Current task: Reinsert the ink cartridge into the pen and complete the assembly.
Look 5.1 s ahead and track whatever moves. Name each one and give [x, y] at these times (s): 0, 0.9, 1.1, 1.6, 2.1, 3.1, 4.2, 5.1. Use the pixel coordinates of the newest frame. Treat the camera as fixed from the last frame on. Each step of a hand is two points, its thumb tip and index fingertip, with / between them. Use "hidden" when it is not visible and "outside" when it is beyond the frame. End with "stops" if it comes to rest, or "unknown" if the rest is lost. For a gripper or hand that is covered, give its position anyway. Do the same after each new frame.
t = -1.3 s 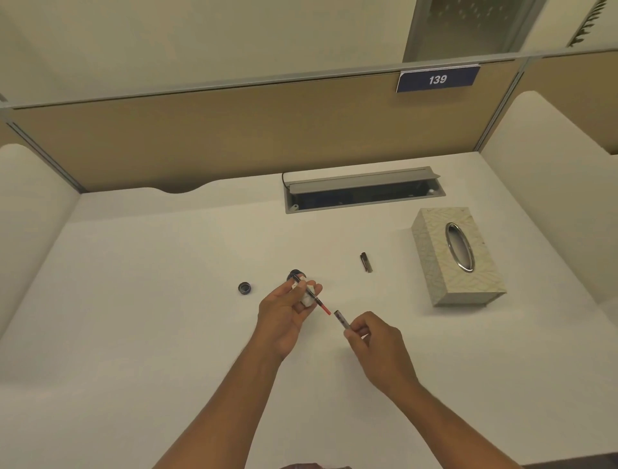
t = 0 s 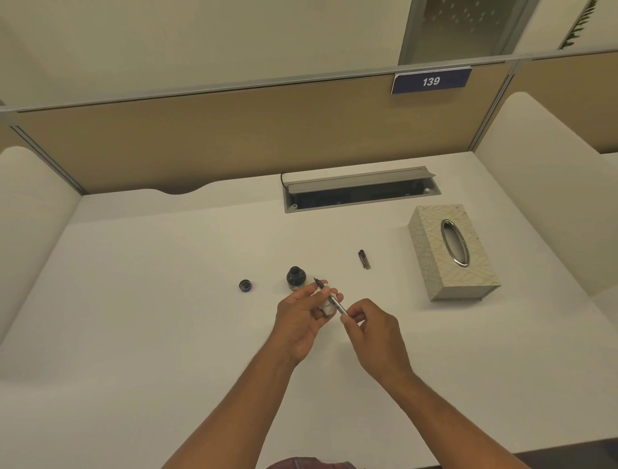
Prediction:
black pen nib section with ink cartridge: [323, 288] [322, 287] [324, 289] [324, 291] [325, 291] [327, 292] [330, 293] [350, 275]
silver pen barrel: [343, 311] [342, 312] [342, 317] [345, 320] [344, 316] [345, 317] [350, 318] [356, 295]
left hand: [327, 292]/[329, 287] [326, 294]/[328, 288] [328, 296]/[331, 291] [328, 296]/[332, 293] [330, 298]/[333, 293] [331, 301]/[336, 295] [335, 301]/[339, 297] [322, 296]/[325, 297]
right hand: [346, 315]/[349, 318] [349, 321]/[345, 324] [341, 325]/[351, 323] [342, 325]/[350, 329] [348, 320]/[348, 330] [348, 321]/[347, 331] [346, 321]/[352, 328] [359, 301]/[360, 301]

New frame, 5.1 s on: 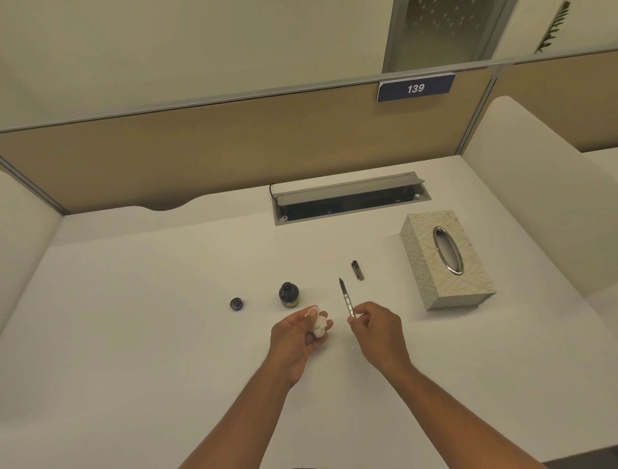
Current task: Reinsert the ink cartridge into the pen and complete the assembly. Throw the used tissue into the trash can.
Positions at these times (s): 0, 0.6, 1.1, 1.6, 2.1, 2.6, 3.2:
crumpled white tissue: [319, 324] [315, 323] [319, 321] [324, 322] [339, 341] [386, 396] outside
left hand: [316, 313]/[319, 313] [313, 313]/[318, 314] [317, 311]/[321, 311] [321, 315]/[321, 313] [331, 344]/[331, 338] [377, 394]/[380, 387] outside
right hand: [354, 316]/[355, 316] [357, 304]/[358, 307] [357, 303]/[361, 307] [355, 303]/[359, 300] [341, 345]/[340, 339] [392, 400]/[390, 395] outside

